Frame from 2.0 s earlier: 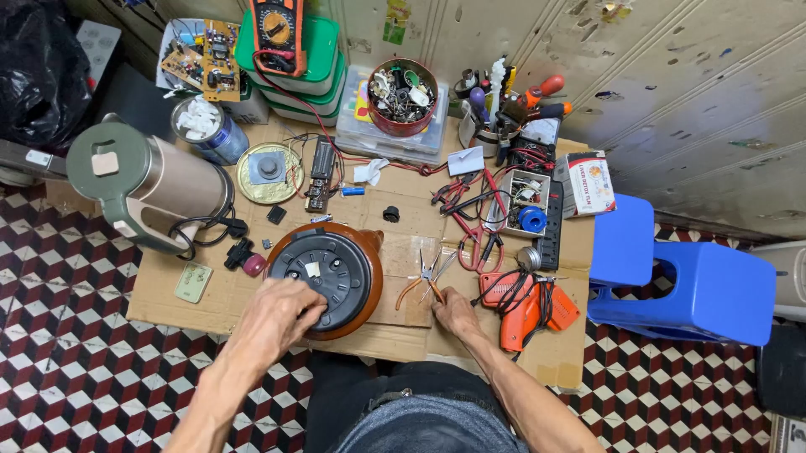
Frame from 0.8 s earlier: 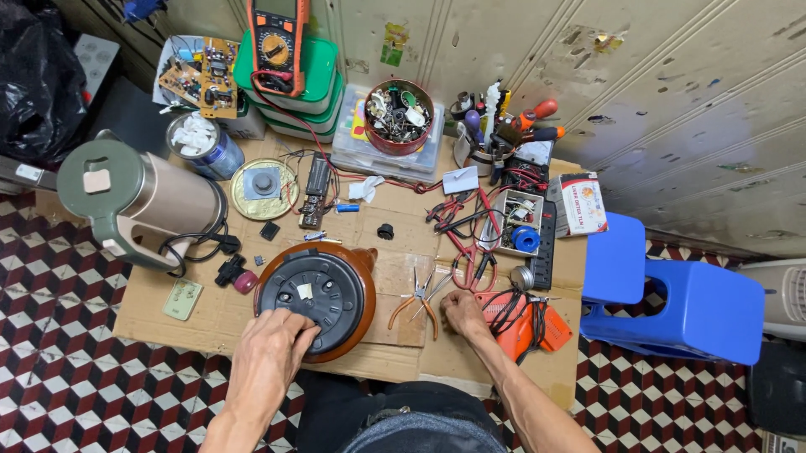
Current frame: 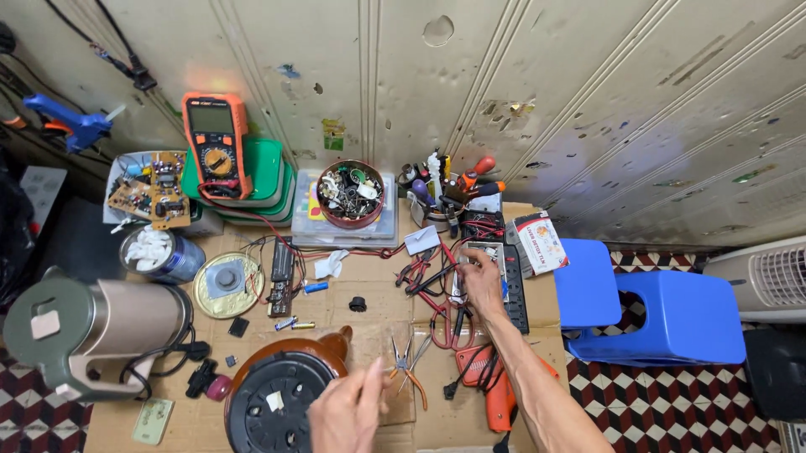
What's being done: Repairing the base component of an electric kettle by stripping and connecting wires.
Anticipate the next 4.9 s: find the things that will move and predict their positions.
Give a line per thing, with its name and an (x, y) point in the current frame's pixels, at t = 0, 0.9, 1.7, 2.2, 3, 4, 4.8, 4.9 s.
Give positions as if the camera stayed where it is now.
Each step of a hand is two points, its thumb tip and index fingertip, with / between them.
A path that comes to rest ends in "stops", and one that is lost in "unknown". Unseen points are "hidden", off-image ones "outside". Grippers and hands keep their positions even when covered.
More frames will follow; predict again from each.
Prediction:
brown kettle with round gray base: (285, 400) (285, 400) (285, 400) (285, 400) (285, 400) (285, 400) (345, 375) (345, 375)
silver forceps with ring handles: hidden hidden hidden hidden (498, 176) outside outside outside
left hand: (381, 368)/(383, 377) (435, 219)/(423, 210) (423, 203)/(422, 197) (426, 208)/(424, 195) (447, 338)/(435, 309) (362, 411)/(373, 395) outside outside
right hand: (465, 266)/(462, 255) (449, 226)/(447, 215) (459, 236)/(454, 230) (477, 211)/(470, 218) (494, 187)/(498, 197) (408, 442)/(403, 401) outside outside

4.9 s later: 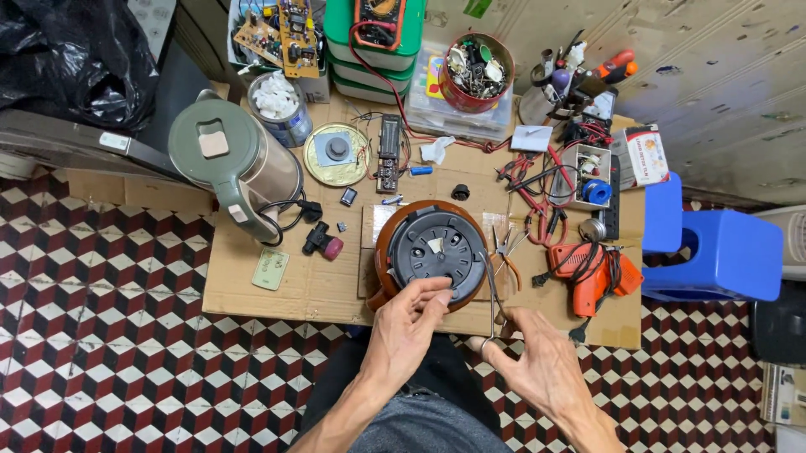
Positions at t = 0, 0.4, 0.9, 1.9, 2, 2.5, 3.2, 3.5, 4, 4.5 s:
brown kettle with round gray base: (432, 255) (430, 253) (433, 252) (420, 259) (416, 261) (412, 272) (427, 256) (431, 253) (433, 246) (435, 244)
silver forceps with ring handles: (494, 308) (497, 308) (491, 291) (501, 245) (501, 237) (501, 237) (501, 237) hidden hidden hidden
metal tool with looped wire handle: (515, 242) (515, 242) (515, 242) (515, 242) (515, 242) (530, 241) (546, 272) (520, 293) (485, 255) (484, 257)
left hand: (442, 295)/(447, 283) (437, 296)/(433, 269) (437, 294)/(431, 268) (459, 283)/(456, 276) (455, 281)/(457, 275) (461, 277)/(457, 272) (421, 269)/(419, 251) (421, 266)/(412, 249) (423, 273)/(407, 237) (427, 273)/(401, 224)
right hand: (481, 335)/(505, 318) (514, 346)/(526, 308) (523, 318)/(519, 282) (483, 268)/(500, 264) (477, 266)/(494, 261) (517, 243)/(517, 252) (507, 267)/(507, 261) (480, 280)/(480, 271) (448, 252)/(445, 247) (447, 254)/(444, 248)

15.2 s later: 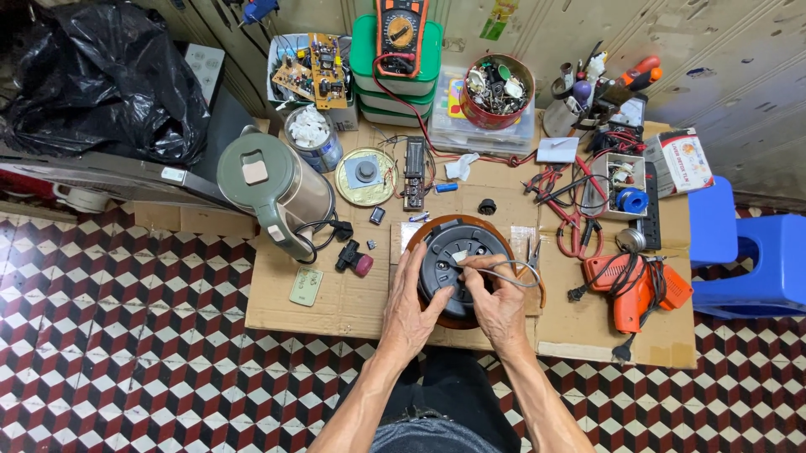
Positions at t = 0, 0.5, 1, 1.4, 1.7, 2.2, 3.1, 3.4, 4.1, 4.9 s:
metal tool with looped wire handle: (508, 272) (505, 268) (500, 273) (505, 274) (494, 272) (503, 271) (555, 280) (550, 287) (550, 283) (547, 266)
left hand: (450, 290)/(420, 244) (450, 290)/(420, 244) (449, 290)/(419, 243) (448, 291)/(418, 245) (449, 289)/(417, 243) (448, 290)/(418, 243) (458, 287)/(430, 237) (490, 270)/(485, 245) (482, 262)/(482, 248) (479, 265)/(475, 254)
right hand: (465, 269)/(465, 266) (468, 271)/(465, 268) (466, 270)/(463, 267) (465, 271)/(464, 268) (461, 270)/(460, 264) (463, 268)/(461, 264) (522, 266)/(520, 263) (512, 265)/(514, 264) (508, 260)/(511, 259) (506, 260)/(509, 257)

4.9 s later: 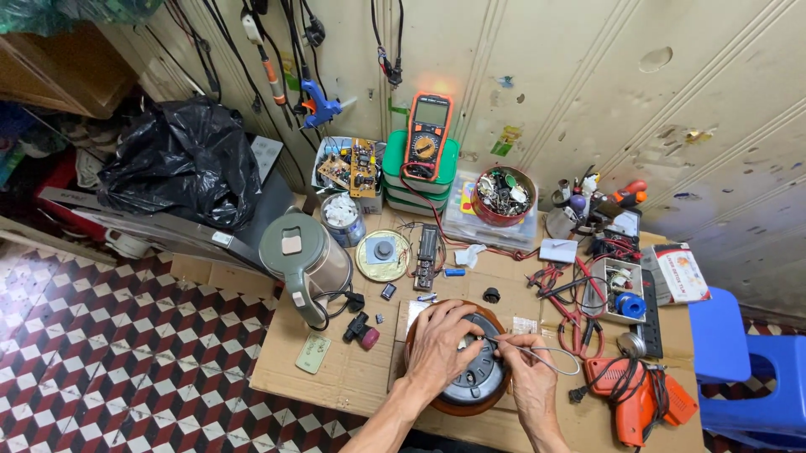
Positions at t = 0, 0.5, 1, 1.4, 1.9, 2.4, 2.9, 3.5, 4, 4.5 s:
left hand: (478, 346)/(476, 334) (481, 347)/(478, 337) (480, 340)/(473, 332) (473, 340)/(472, 322) (478, 338)/(463, 299) (478, 337)/(463, 297) (480, 334)/(465, 295) (479, 334)/(463, 294) (477, 335)/(472, 297) (480, 338)/(475, 308)

